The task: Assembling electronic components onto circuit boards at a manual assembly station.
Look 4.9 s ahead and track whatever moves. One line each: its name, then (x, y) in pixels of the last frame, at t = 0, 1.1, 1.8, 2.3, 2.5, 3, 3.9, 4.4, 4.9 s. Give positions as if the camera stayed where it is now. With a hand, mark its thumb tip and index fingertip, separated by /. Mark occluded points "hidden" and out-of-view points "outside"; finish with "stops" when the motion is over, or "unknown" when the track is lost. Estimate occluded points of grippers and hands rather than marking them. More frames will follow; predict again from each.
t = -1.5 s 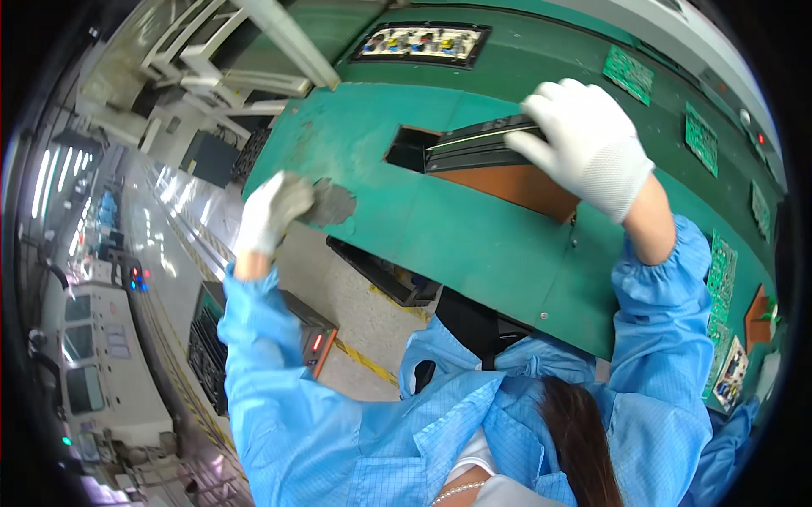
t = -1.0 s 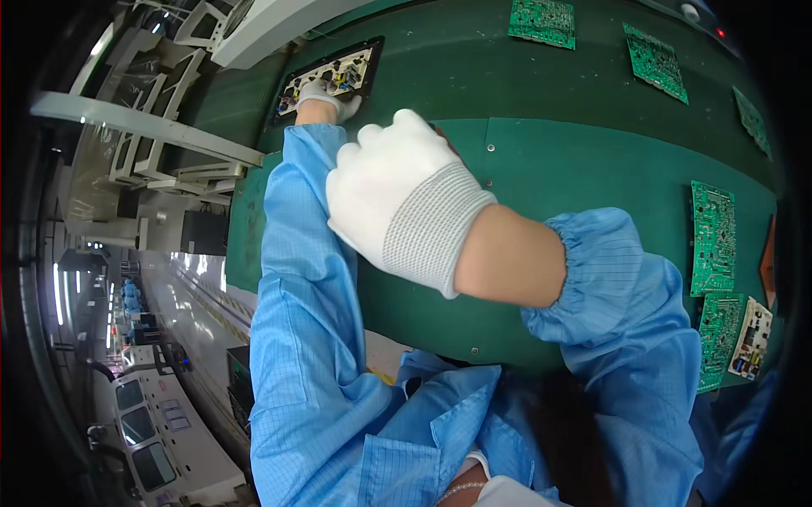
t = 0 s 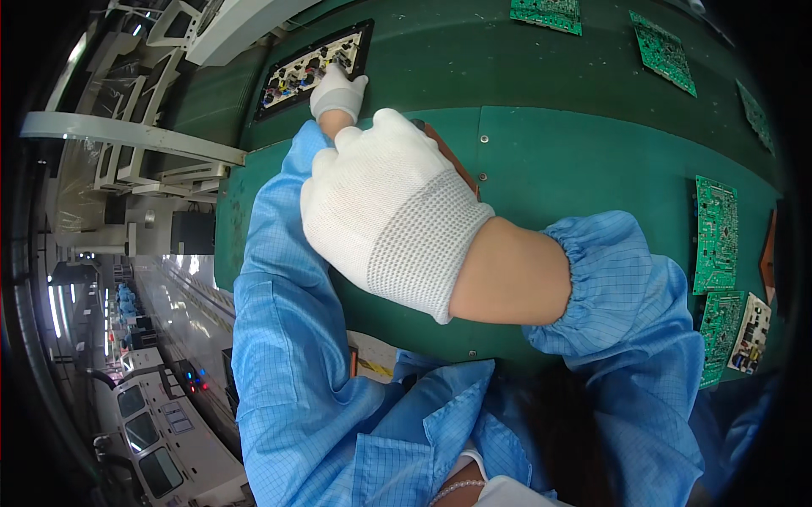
black carrier tray: (313, 70) (275, 192) (283, 208) (279, 220) (279, 224) (287, 214) (289, 204) stops
green and cream circuit board: (289, 84) (258, 241) (242, 294) (235, 308) (231, 316) (235, 312) (238, 301) stops
green and cream circuit board: (336, 56) (262, 171) (259, 192) (258, 205) (258, 210) (266, 201) (271, 186) stops
left hand: (365, 77)/(340, 77) (240, 280)/(240, 270) (333, 265)/(310, 266) (295, 306)/(280, 308) (277, 307)/(265, 301) (296, 303)/(278, 296) (239, 282)/(236, 281) (242, 275)/(238, 272) (244, 218)/(238, 220)
right hand: (354, 217)/(358, 203) (329, 217)/(366, 189) (325, 216)/(349, 184) (329, 216)/(348, 183) (344, 199)/(359, 169) (350, 193)/(362, 163) (351, 193)/(366, 166) (340, 200)/(359, 171) (337, 204)/(355, 174)

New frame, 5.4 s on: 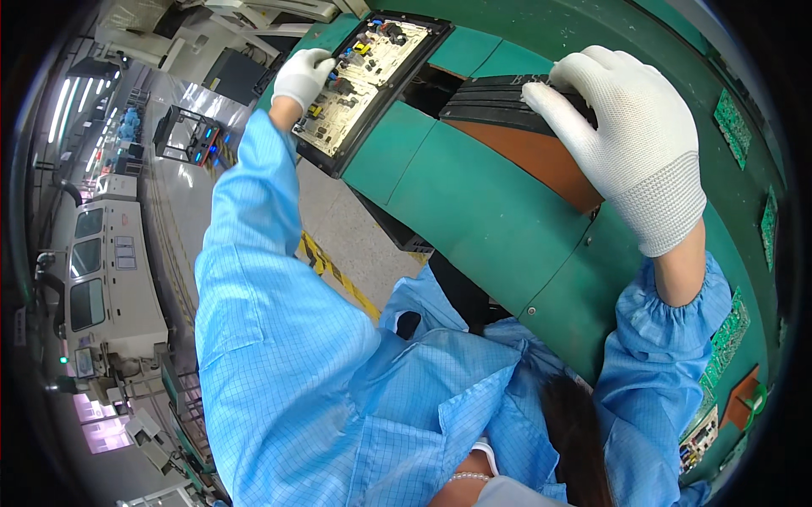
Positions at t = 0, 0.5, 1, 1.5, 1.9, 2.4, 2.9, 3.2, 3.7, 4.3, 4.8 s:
green and cream circuit board: (337, 114) (337, 114) (337, 114) (337, 114) (337, 114) (337, 114) (337, 114) (337, 114) (337, 114) (337, 114) (355, 111)
left hand: (332, 61)/(327, 57) (387, 109)/(369, 94) (381, 76)/(369, 66) (366, 16)/(352, 17) (363, 16)/(349, 16) (409, 19)/(395, 10) (428, 28)/(415, 12) (440, 37)/(422, 21) (342, 40)/(336, 39) (358, 59)/(344, 52) (361, 59)/(345, 55)

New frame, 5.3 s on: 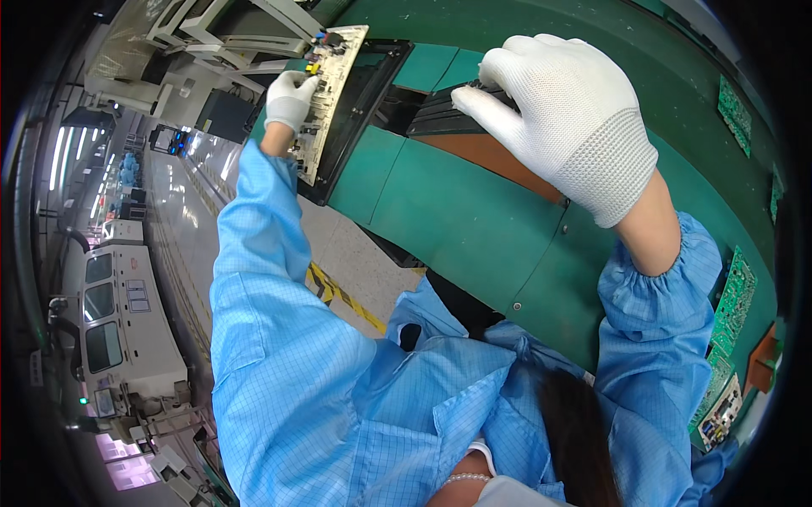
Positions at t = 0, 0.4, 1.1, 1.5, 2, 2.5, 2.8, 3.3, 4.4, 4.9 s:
green and cream circuit board: (310, 139) (305, 169) (443, 78) (462, 60) (486, 63) (475, 177) (348, 175) (562, 52) (555, 68) (554, 69)
green and cream circuit board: (335, 60) (321, 66) (405, 142) (387, 133) (425, 108) (309, 185) (182, 308) (337, 87) (419, 96) (412, 105)
left hand: (315, 78)/(302, 79) (321, 80)/(327, 54) (421, 162)/(429, 102) (400, 102)/(408, 76) (422, 89)/(430, 74) (419, 189)/(442, 154) (309, 175)/(296, 144) (382, 157)/(386, 135) (431, 189)/(433, 172) (429, 188)/(430, 171)
right hand: (464, 99)/(503, 93) (458, 85)/outside (476, 112)/(499, 47) outside unknown

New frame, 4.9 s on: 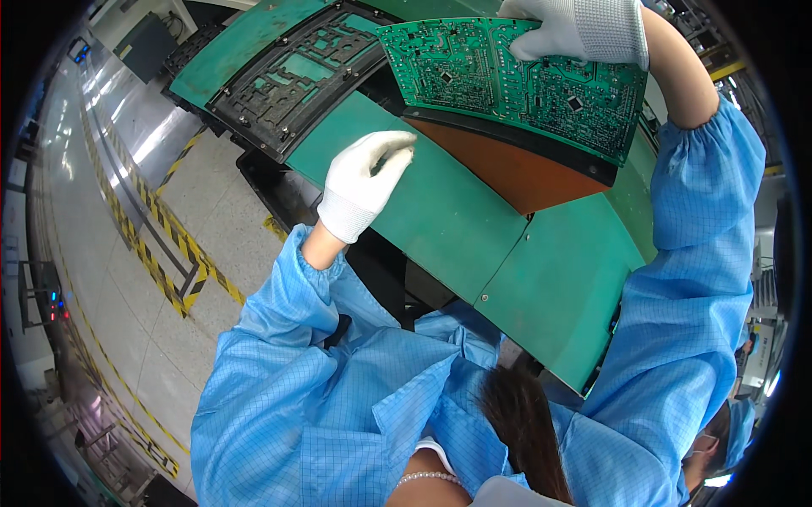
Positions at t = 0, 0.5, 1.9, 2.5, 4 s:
green and cream circuit board: (576, 99) (584, 99) (596, 112) (550, 101) (497, 79)
green and cream circuit board: (444, 66) (463, 62) (456, 70) (417, 65) (361, 42)
left hand: (403, 156)/(407, 139) (406, 157)/(407, 143) (394, 157)/(395, 144) (384, 153)/(386, 140) unknown
right hand: (516, 55)/(521, 30) (532, 54)/(544, 37) (541, 70)/(544, 39) (493, 54)/(519, 36) (441, 20)/(459, 2)

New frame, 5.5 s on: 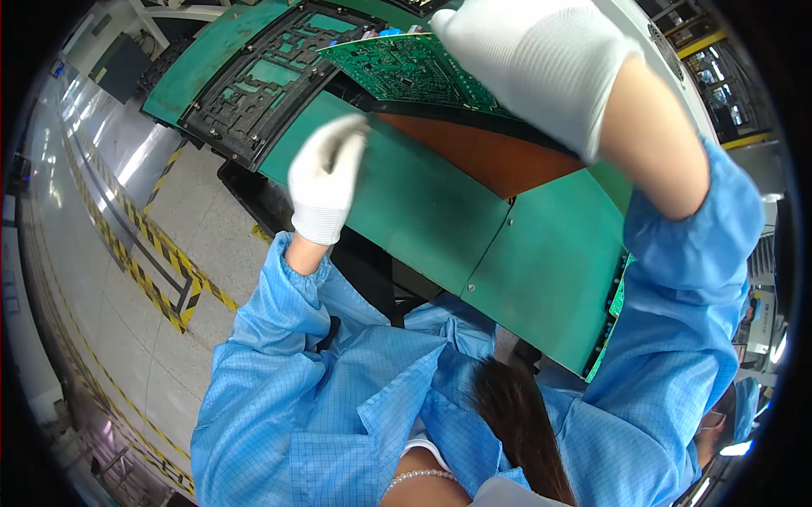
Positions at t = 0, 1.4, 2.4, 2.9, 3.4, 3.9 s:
green and cream circuit board: (480, 94) (626, 162) (588, 94) stops
green and cream circuit board: (387, 67) (529, 257) (554, 268) (606, 124) (623, 140) (639, 157)
left hand: (357, 141)/(359, 123) (501, 265)/(504, 234) (501, 250)/(504, 217) (493, 237)/(508, 232) (501, 236)/(511, 233) outside
right hand: (497, 84)/(509, 75) (637, 139)/(632, 142) (599, 276)/(594, 259) (635, 136)/(628, 145) (582, 95)/(592, 97) (519, 111)/(529, 105)

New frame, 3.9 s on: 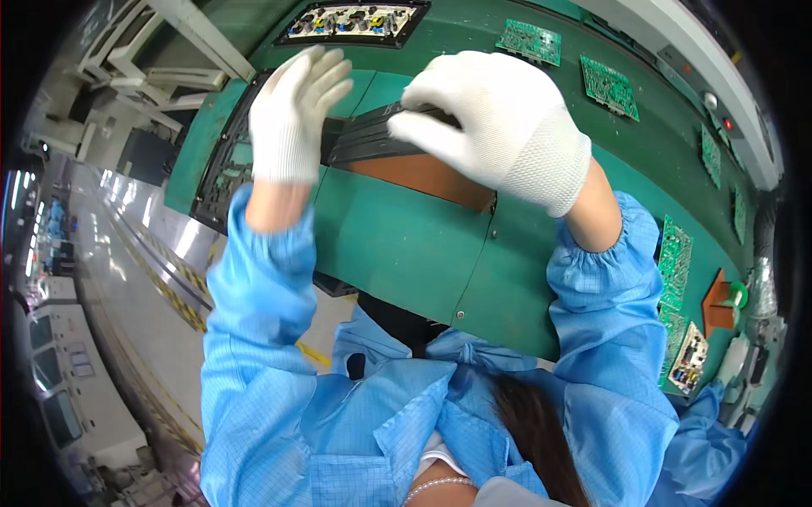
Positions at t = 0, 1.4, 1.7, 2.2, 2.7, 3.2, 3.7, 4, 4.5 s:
black carrier tray with circuit boards: (353, 23) (344, 18) (269, 59) (236, 152) (235, 155) (246, 152) stops
left hand: (298, 55)/(316, 48) (319, 32)/(323, 30) (216, 75)/(229, 67) (181, 202)/(193, 192) (184, 189)/(181, 190) (193, 171)/(189, 177) stops
right hand: (405, 124)/(423, 107) (386, 112)/(407, 115) (390, 119)/(429, 112) (386, 123)/(425, 118) (385, 121)/(419, 115) (377, 118)/(414, 115) (377, 131)/(382, 101) (367, 126)/(378, 99) (366, 114)/(380, 91)

